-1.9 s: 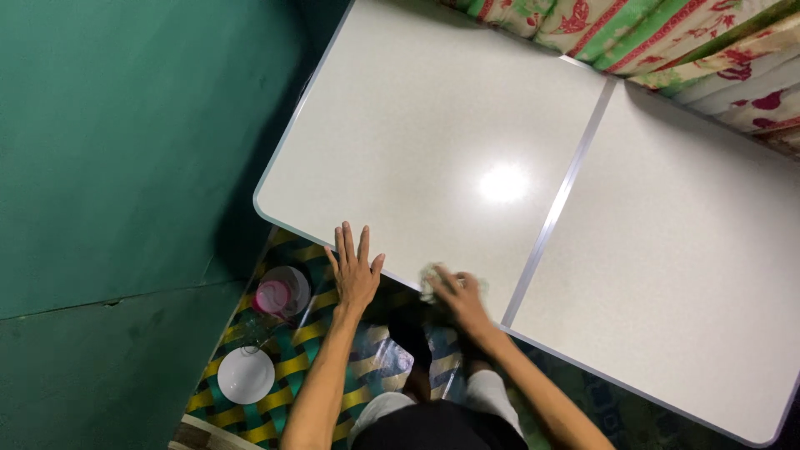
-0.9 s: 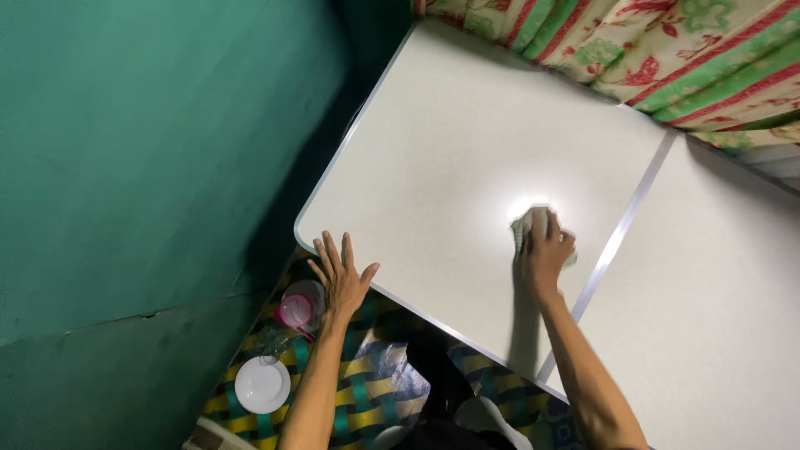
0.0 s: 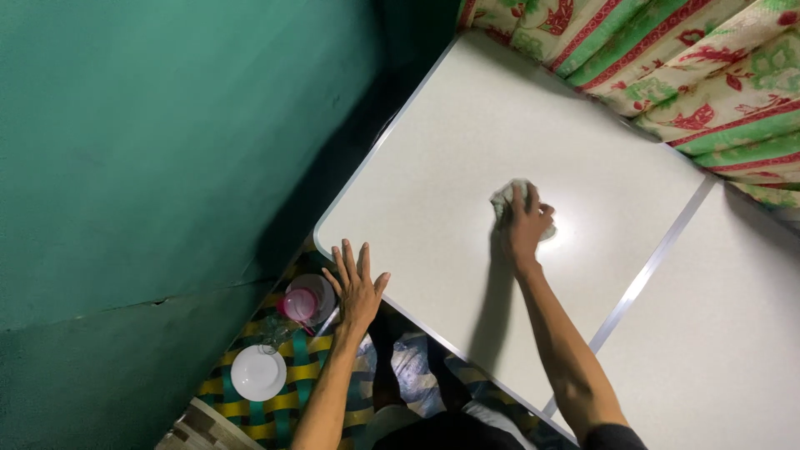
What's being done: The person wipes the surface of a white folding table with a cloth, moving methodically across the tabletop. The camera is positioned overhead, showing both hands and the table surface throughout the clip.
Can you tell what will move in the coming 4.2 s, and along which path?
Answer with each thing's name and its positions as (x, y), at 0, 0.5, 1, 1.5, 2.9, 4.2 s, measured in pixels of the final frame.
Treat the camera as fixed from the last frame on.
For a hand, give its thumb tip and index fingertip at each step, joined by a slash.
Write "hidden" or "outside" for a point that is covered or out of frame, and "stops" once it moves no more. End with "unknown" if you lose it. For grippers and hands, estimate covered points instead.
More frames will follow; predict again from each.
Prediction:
green checkered cloth: (518, 204) (423, 299) (392, 237) (477, 237) (418, 283) (453, 129)
left hand: (388, 273)/(366, 244) (351, 262)/(338, 237) (345, 266)/(338, 241) (334, 259)/(337, 242) (337, 239)/(345, 222) (358, 216)/(354, 211)
right hand: (510, 210)/(511, 190) (423, 310)/(414, 290) (396, 249)/(386, 232) (464, 243)/(466, 223) (412, 299)/(403, 283) (447, 148)/(441, 132)

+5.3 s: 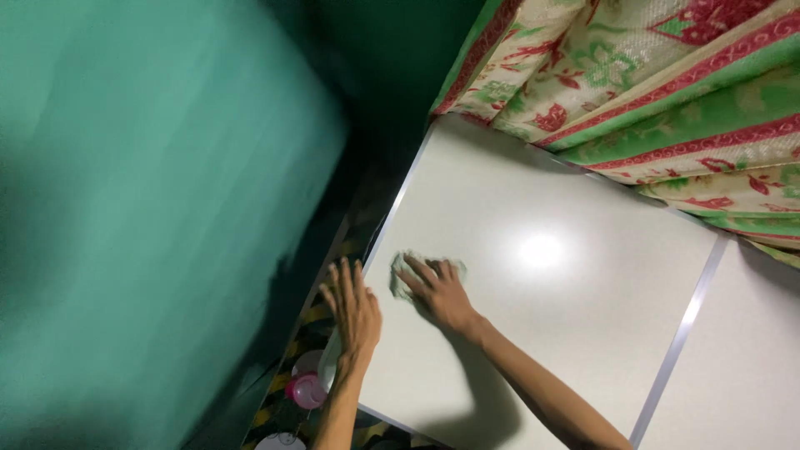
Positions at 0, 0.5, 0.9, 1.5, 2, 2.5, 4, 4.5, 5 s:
green checkered cloth: (418, 275) (466, 133) (422, 250) (513, 163) (477, 309) (476, 223) (629, 241) (589, 324) (596, 209)
left hand: (366, 288)/(358, 264) (406, 257)/(388, 229) (385, 258)/(381, 231) (409, 256)/(393, 227) (405, 255)/(397, 227) (418, 267)/(397, 230) (491, 282)/(479, 246) (491, 280)/(478, 246) (482, 276)/(473, 245)
right hand: (416, 290)/(402, 266) (466, 146)/(460, 136) (414, 271)/(412, 257) (510, 172)/(509, 164) (472, 322)/(466, 300) (466, 237)/(471, 227) (609, 246)/(617, 232) (578, 333)/(576, 320) (581, 214)/(593, 193)

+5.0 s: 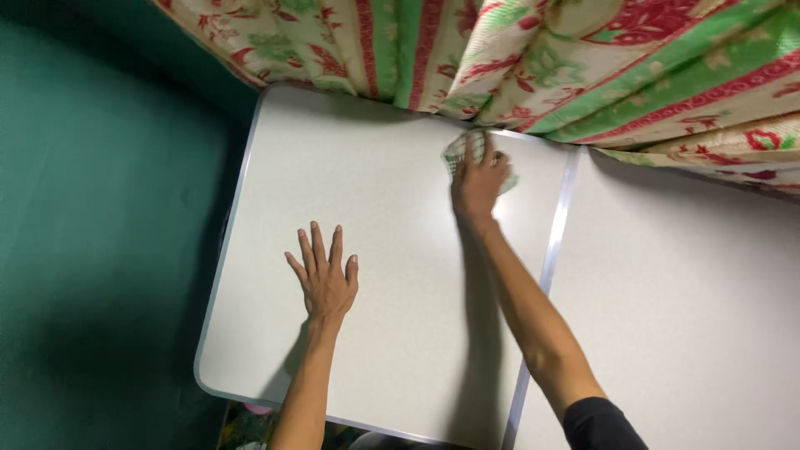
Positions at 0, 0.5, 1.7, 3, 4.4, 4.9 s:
green checkered cloth: (474, 156) (440, 261) (463, 250) (504, 380) (442, 231) (493, 184)
left hand: (355, 258)/(338, 229) (316, 291)/(301, 264) (303, 341)/(277, 318) (388, 304)/(372, 280) (386, 310)/(369, 286) (368, 319)/(363, 293)
right hand: (461, 166)/(466, 140) (432, 276)/(426, 261) (448, 259)/(450, 243) (495, 391)/(484, 371) (440, 247)/(438, 239) (482, 197)/(477, 176)

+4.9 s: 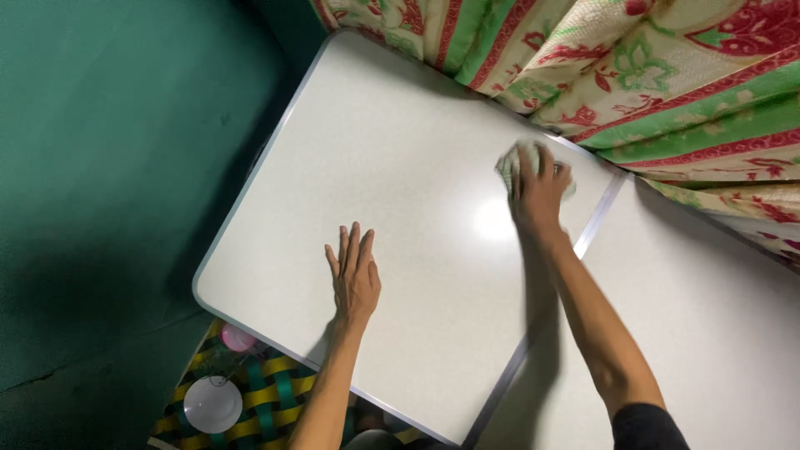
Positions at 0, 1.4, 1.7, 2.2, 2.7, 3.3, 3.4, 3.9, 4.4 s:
green checkered cloth: (528, 169) (347, 210) (324, 365) (359, 373) (446, 388) (568, 262) (592, 223) (520, 252) (477, 301)
left hand: (367, 260)/(371, 233) (247, 319)/(245, 292) (247, 329)/(245, 301) (311, 332)/(299, 298) (351, 334)/(337, 295) (400, 315)/(386, 280) (400, 315)/(385, 280) (399, 317)/(385, 283) (396, 321)/(380, 288)
right hand: (513, 179)/(514, 156) (347, 225)/(338, 210) (320, 374)/(312, 358) (354, 377)/(349, 362) (435, 394)/(434, 377) (557, 266)/(561, 244) (582, 225)/(587, 206) (508, 264)/(504, 249) (475, 318)/(471, 307)

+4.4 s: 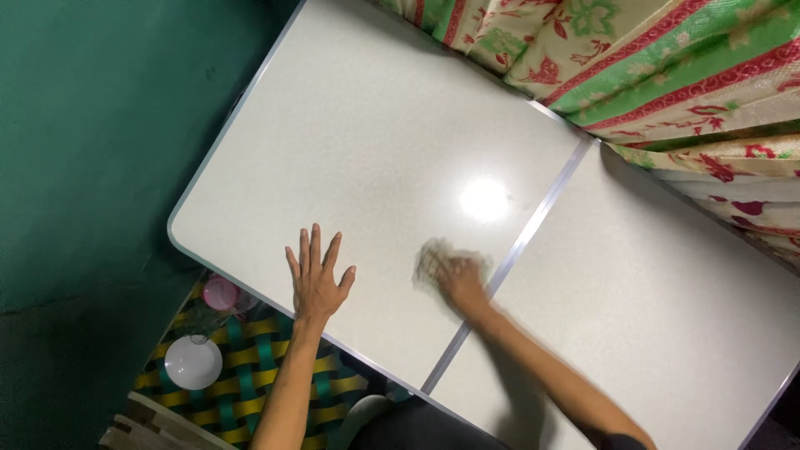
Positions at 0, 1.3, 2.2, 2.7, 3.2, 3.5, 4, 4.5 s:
green checkered cloth: (442, 264) (444, 176) (396, 125) (355, 291) (330, 258) (345, 267) (271, 286) (497, 235)
left hand: (353, 269)/(337, 234) (355, 266)/(340, 232) (287, 247)/(268, 218) (260, 254)/(256, 228) (208, 279)/(196, 250) (219, 274)/(190, 243) (214, 257)/(191, 233) (210, 234)/(184, 199)
right hand: (440, 279)/(436, 269) (435, 189)/(441, 176) (387, 142)/(382, 119) (357, 302)/(362, 304) (319, 272)/(326, 255) (334, 275)/(334, 270) (269, 296)/(258, 280) (480, 220)/(502, 208)

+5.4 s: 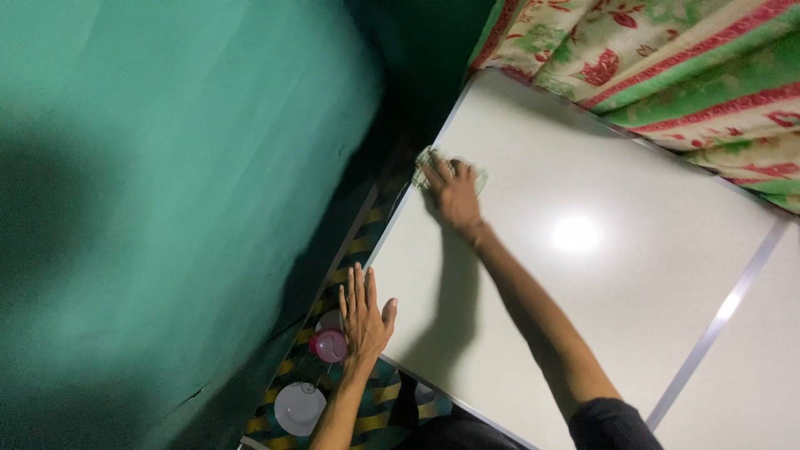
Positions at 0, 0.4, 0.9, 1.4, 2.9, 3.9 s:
green checkered cloth: (442, 171) (396, 319) (495, 341) (559, 393) (547, 225) (455, 377)
left hand: (394, 299)/(371, 270) (362, 319)/(362, 291) (373, 340)/(366, 314) (386, 348)/(372, 318) (397, 344)/(382, 310) (393, 355)/(385, 325)
right hand: (429, 190)/(420, 169) (382, 333)/(374, 315) (477, 348)/(488, 330) (537, 383)/(554, 369) (536, 236)/(537, 210) (446, 385)/(439, 363)

